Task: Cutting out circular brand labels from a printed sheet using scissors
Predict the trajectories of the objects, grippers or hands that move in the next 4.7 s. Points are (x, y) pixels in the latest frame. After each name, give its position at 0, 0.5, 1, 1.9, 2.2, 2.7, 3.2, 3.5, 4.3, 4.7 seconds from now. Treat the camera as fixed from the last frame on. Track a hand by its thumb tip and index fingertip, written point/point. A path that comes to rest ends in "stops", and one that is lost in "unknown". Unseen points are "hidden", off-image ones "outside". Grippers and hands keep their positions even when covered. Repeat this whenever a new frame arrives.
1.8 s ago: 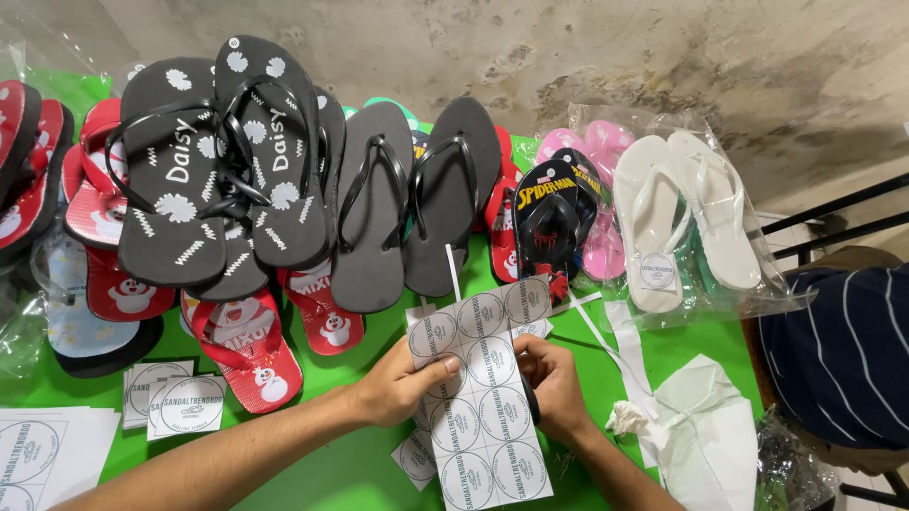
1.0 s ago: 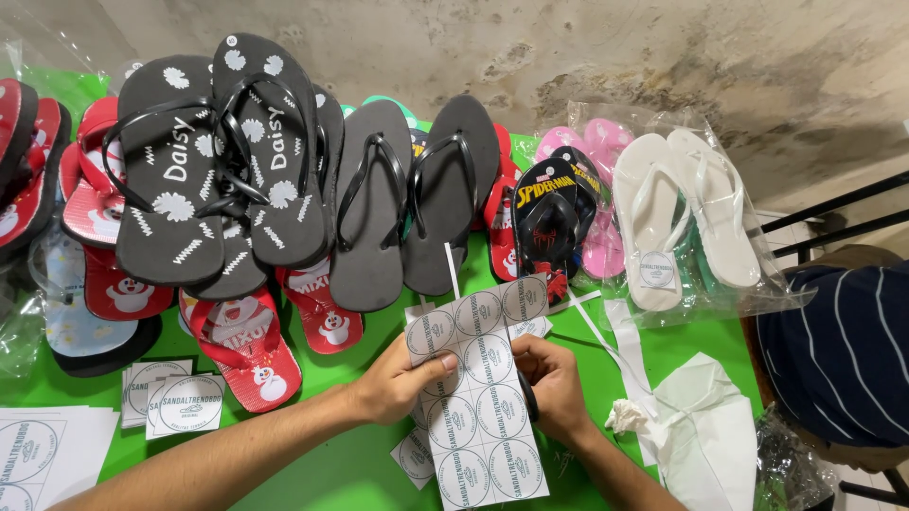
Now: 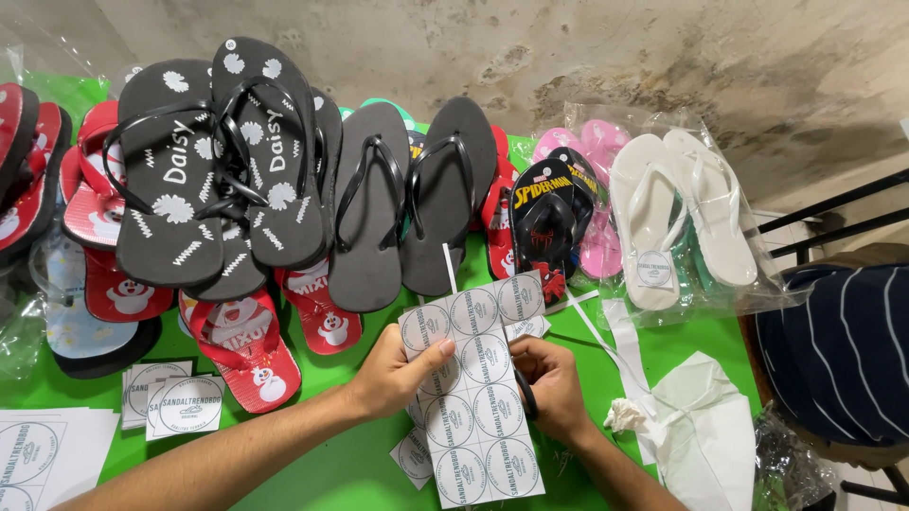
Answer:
left hand: (453, 342)/(418, 366) (455, 347)/(423, 368) (457, 346)/(431, 371) (456, 345)/(437, 370) (456, 346)/(454, 365) (455, 345)/(439, 370) (457, 349)/(452, 369) (459, 349)/(444, 371) stops

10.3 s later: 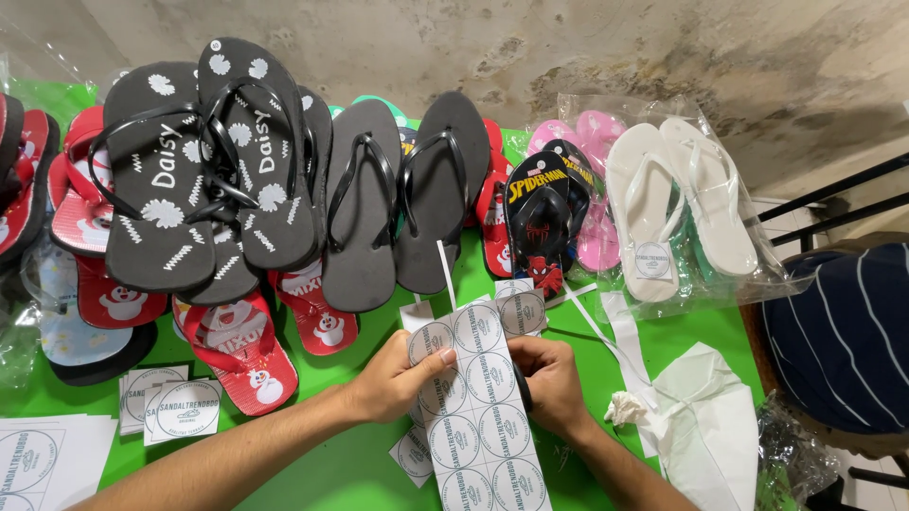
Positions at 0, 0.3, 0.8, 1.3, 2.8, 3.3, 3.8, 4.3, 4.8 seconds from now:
printed sheet of round labels: (479, 409) (478, 408) (478, 408) (477, 411) (477, 419) (477, 415) (472, 410) (467, 399) (518, 341)
black-handled scissors: (521, 385) (522, 384) (522, 385) (522, 386) (521, 390) (520, 388) (519, 383) (530, 351) (579, 333)
left hand: (455, 352)/(436, 374) (453, 351)/(434, 377) (454, 352)/(433, 376) (456, 356)/(436, 380) (458, 359)/(440, 383) (457, 357)/(437, 383) (457, 353)/(437, 379) (457, 349)/(458, 364) (432, 358)/(474, 343)
right hand: (483, 386)/(483, 352) (483, 385)/(482, 351) (483, 386)/(482, 352) (484, 384)/(484, 355) (484, 386)/(483, 355) (482, 384)/(482, 353) (485, 389)/(484, 358) (515, 365)/(509, 356) (547, 345)/(544, 328)

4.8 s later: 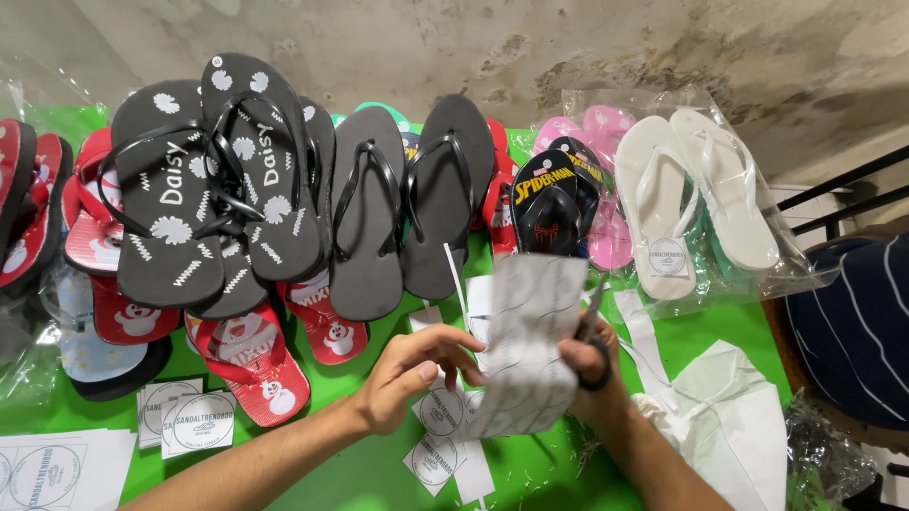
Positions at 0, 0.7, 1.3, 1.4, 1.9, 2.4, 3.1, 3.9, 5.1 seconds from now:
printed sheet of round labels: (528, 345) (604, 342) (596, 359) (590, 364) (580, 384) (569, 382) (524, 365) (529, 302) (481, 269)
black-handled scissors: (591, 335) (587, 339) (589, 327) (587, 325) (586, 322) (583, 323) (586, 329) (590, 342) (528, 395)
small white paper square: (481, 295) (481, 295) (491, 305) (492, 321) (492, 336) (488, 352) hidden hidden hidden
thin white paper strip: (457, 281) (457, 281) (462, 284) (465, 284) (448, 310) (448, 310) hidden hidden hidden
left hand: (438, 368)/(481, 350) (483, 386)/(485, 321) (484, 384)/(487, 323) (480, 387)/(481, 352) (479, 361)/(484, 352) (474, 368)/(474, 369) (482, 396)/(483, 349) (474, 396)/(484, 335) (457, 342)/(450, 329)
right hand: (558, 348)/(555, 331) (609, 333)/(568, 296) (583, 340)/(579, 352) (581, 335)/(561, 295) (573, 337)/(558, 302) (569, 339)/(554, 305) (556, 333)/(567, 321) (554, 333)/(578, 324) (522, 427)/(512, 413)

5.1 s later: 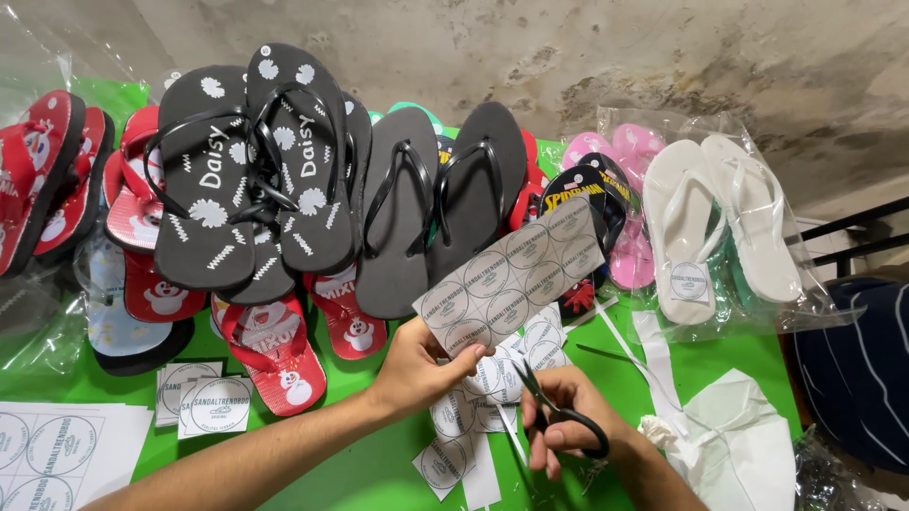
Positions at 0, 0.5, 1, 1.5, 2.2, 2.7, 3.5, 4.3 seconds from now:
printed sheet of round labels: (511, 278) (513, 284) (537, 310) (528, 304) (524, 302) (523, 302) (521, 303) (524, 309)
black-handled scissors: (550, 407) (522, 411) (519, 411) stops
left hand: (482, 348)/(475, 335) (481, 353)/(473, 332) (489, 369)/(490, 340) (489, 368)/(486, 357) (488, 368)/(485, 354) (487, 368)/(484, 357) (489, 369)/(487, 356) (488, 361)/(485, 359)
right hand: (544, 439)/(531, 424) (493, 431)/(502, 412) (491, 431)/(497, 409) (493, 430)/(500, 408) (494, 425)/(503, 408) (493, 426)/(503, 410) (491, 422)/(504, 410) (487, 430)/(507, 414)

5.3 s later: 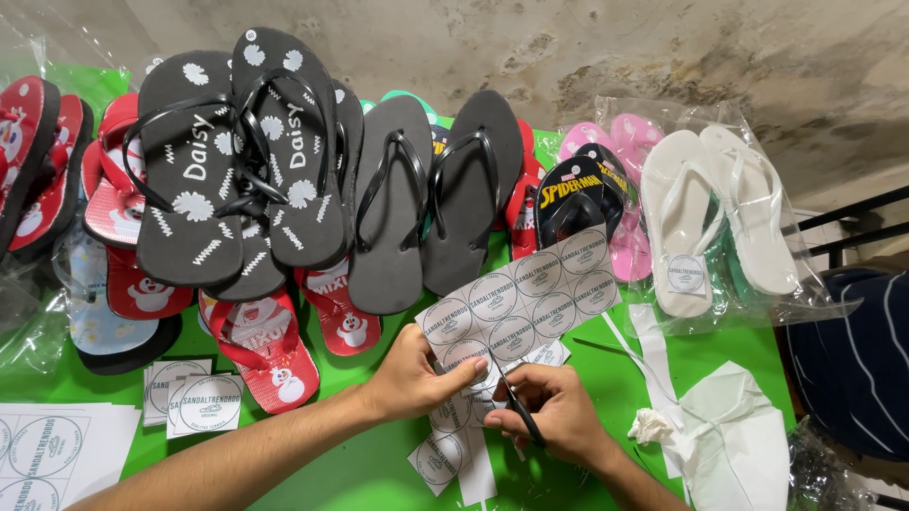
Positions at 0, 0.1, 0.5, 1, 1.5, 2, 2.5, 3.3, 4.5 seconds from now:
left hand: (487, 357)/(482, 356) (487, 359)/(480, 359) (487, 357)/(486, 351) (489, 362)/(492, 349) (491, 362)/(491, 356) (494, 368)/(500, 351) (496, 368)/(501, 342) (487, 354)/(494, 329) (492, 362)/(491, 336)

